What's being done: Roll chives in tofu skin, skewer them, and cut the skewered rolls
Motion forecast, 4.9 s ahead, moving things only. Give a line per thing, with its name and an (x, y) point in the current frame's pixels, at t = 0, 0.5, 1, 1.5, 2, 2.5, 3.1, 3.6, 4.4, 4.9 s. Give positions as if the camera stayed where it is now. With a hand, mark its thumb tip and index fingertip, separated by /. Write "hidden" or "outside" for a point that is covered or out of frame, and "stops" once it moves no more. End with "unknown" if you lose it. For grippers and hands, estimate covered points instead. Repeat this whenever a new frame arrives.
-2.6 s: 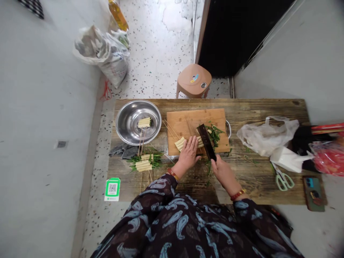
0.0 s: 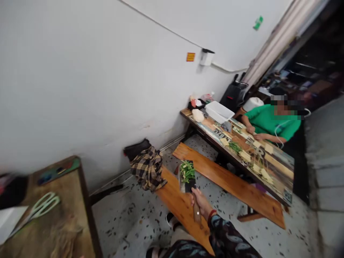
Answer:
cleaver with dark blade: (189, 183) (240, 145) (183, 184) outside outside outside outside outside stops
pile of chive trimmings: (187, 171) (242, 140) hidden hidden hidden hidden hidden hidden hidden hidden
right hand: (191, 187)/(193, 193) (236, 145)/(232, 149) (188, 189)/(192, 197) outside outside outside outside outside outside outside

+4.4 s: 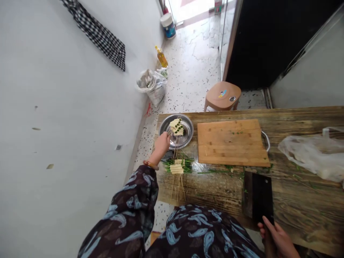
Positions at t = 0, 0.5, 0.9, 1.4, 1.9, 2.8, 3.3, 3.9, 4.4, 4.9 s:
cleaver with dark blade: (260, 199) (259, 199) (262, 200) (262, 189) (261, 180) (261, 162) (246, 155) (240, 155) (239, 150) (280, 175)
skewered tofu skin chive rolls: (175, 125) (171, 132) stops
skewered tofu skin chive rolls: (176, 169) (176, 169) (177, 169) (179, 169) (178, 170) (227, 148) (223, 149) (222, 150) (222, 149) (223, 154)
left hand: (169, 137)/(168, 137) (173, 144)/(170, 142) (173, 171)/(172, 166) (177, 174)/(177, 166) (176, 178)/(177, 167) (224, 154)/(224, 143) (233, 165)/(230, 147) (233, 166)/(229, 148) (232, 164)/(229, 148) (222, 154)/(225, 149)
right hand: (260, 219)/(263, 222) (260, 219)/(264, 221) (262, 220)/(265, 226) (263, 209)/(265, 214) unknown

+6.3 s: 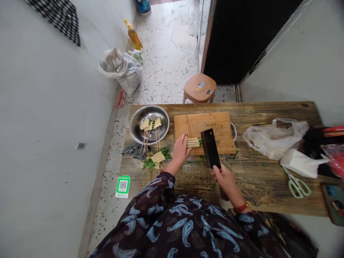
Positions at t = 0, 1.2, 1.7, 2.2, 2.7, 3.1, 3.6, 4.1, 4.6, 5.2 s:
cleaver with dark blade: (211, 149) (199, 146) (203, 141) (233, 154) (232, 159) (231, 161) (225, 161) (224, 158) (208, 166) (208, 166)
skewered tofu skin chive rolls: (193, 143) hidden (192, 143) (192, 143) (192, 143) (184, 144) (185, 143) (190, 148) (192, 152) (188, 148)
right hand: (214, 167)/(215, 171) (207, 163)/(208, 163) (209, 156)/(208, 159) (232, 171)/(230, 178) (231, 175)/(230, 183) (230, 177)/(230, 184) (228, 174)/(227, 179) (223, 156)/(221, 153) (203, 139)/(203, 141) (199, 136)/(199, 138)

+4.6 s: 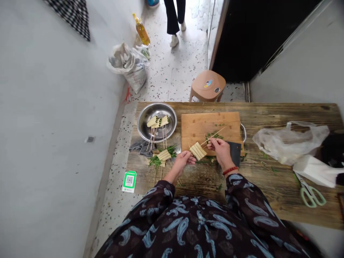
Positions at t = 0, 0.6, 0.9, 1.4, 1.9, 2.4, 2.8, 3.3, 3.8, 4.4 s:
cleaver with dark blade: (233, 156) (233, 156) (233, 156) (233, 156) (233, 156) (230, 162) (235, 166) (224, 146) (219, 146) (214, 147)
skewered tofu skin chive rolls: (198, 151) (194, 147) (191, 151) (174, 121) (166, 120) stops
skewered tofu skin chive rolls: (164, 155) (164, 155) (164, 155) (164, 155) (164, 156) (165, 155) (188, 154) (198, 144) stops
left hand: (192, 152)/(192, 157) (187, 147)/(187, 152) (182, 149)/(182, 154) (134, 150)/(138, 150) (161, 164)/(161, 155) (162, 163)/(163, 151) (187, 163)/(189, 149) (196, 151)/(199, 140) (206, 158)/(204, 142) (206, 159)/(204, 143)
right hand: (211, 139)/(211, 141) (207, 136)/(207, 137) (213, 139)/(210, 139) (191, 131)/(189, 130) (183, 144)/(182, 142) (233, 184)/(239, 178) (239, 185)/(239, 185) (228, 165)/(228, 164) (224, 168)/(222, 162) (218, 168)/(217, 161)

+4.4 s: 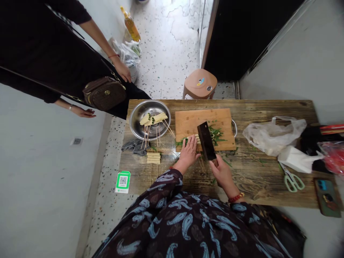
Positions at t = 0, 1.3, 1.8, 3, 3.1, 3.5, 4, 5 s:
cleaver with dark blade: (207, 142) (219, 135) (241, 150) (231, 142) (225, 143) (209, 144) (203, 144) (243, 148)
skewered tofu skin chive rolls: (192, 140) (195, 140) (196, 139) (194, 145) (193, 144) (193, 144) (193, 146) (186, 153)
left hand: (200, 155)/(197, 139) (196, 148)/(197, 137) (196, 142)/(197, 130) (194, 144)/(196, 137) (193, 143)/(191, 136) (190, 146)/(189, 144) (190, 148)/(189, 145) (185, 153)/(183, 151)
right hand: (211, 162)/(210, 156) (215, 155)/(215, 154) (229, 169)/(228, 169) (226, 162)/(225, 157) (224, 162)/(222, 156) (218, 157)/(214, 153) (210, 156)/(208, 154) (241, 167)/(241, 170)

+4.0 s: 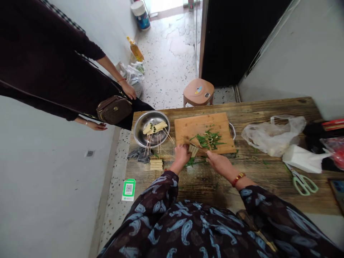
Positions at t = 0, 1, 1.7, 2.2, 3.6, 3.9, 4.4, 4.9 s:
cleaver with dark blade: (198, 147) (236, 147) (207, 154) (207, 148) (196, 144) (198, 139) (221, 149) (234, 151)
skewered tofu skin chive rolls: (193, 150) (186, 157) (189, 147) (187, 143) (185, 144) (186, 144) (186, 146) (183, 144)
left hand: (191, 153)/(189, 149) (185, 158)/(183, 155) (187, 149)/(186, 152) (185, 149)/(184, 148) (196, 157)/(192, 142) (194, 158)/(191, 143) (186, 159)/(184, 147) (196, 153)/(195, 141)
right hand: (209, 160)/(208, 157) (240, 169)/(242, 172) (211, 173)/(212, 175) (209, 169)/(210, 170) (199, 161)/(201, 161) (201, 154)/(202, 154) (221, 168)/(223, 172) (234, 167)/(235, 172)

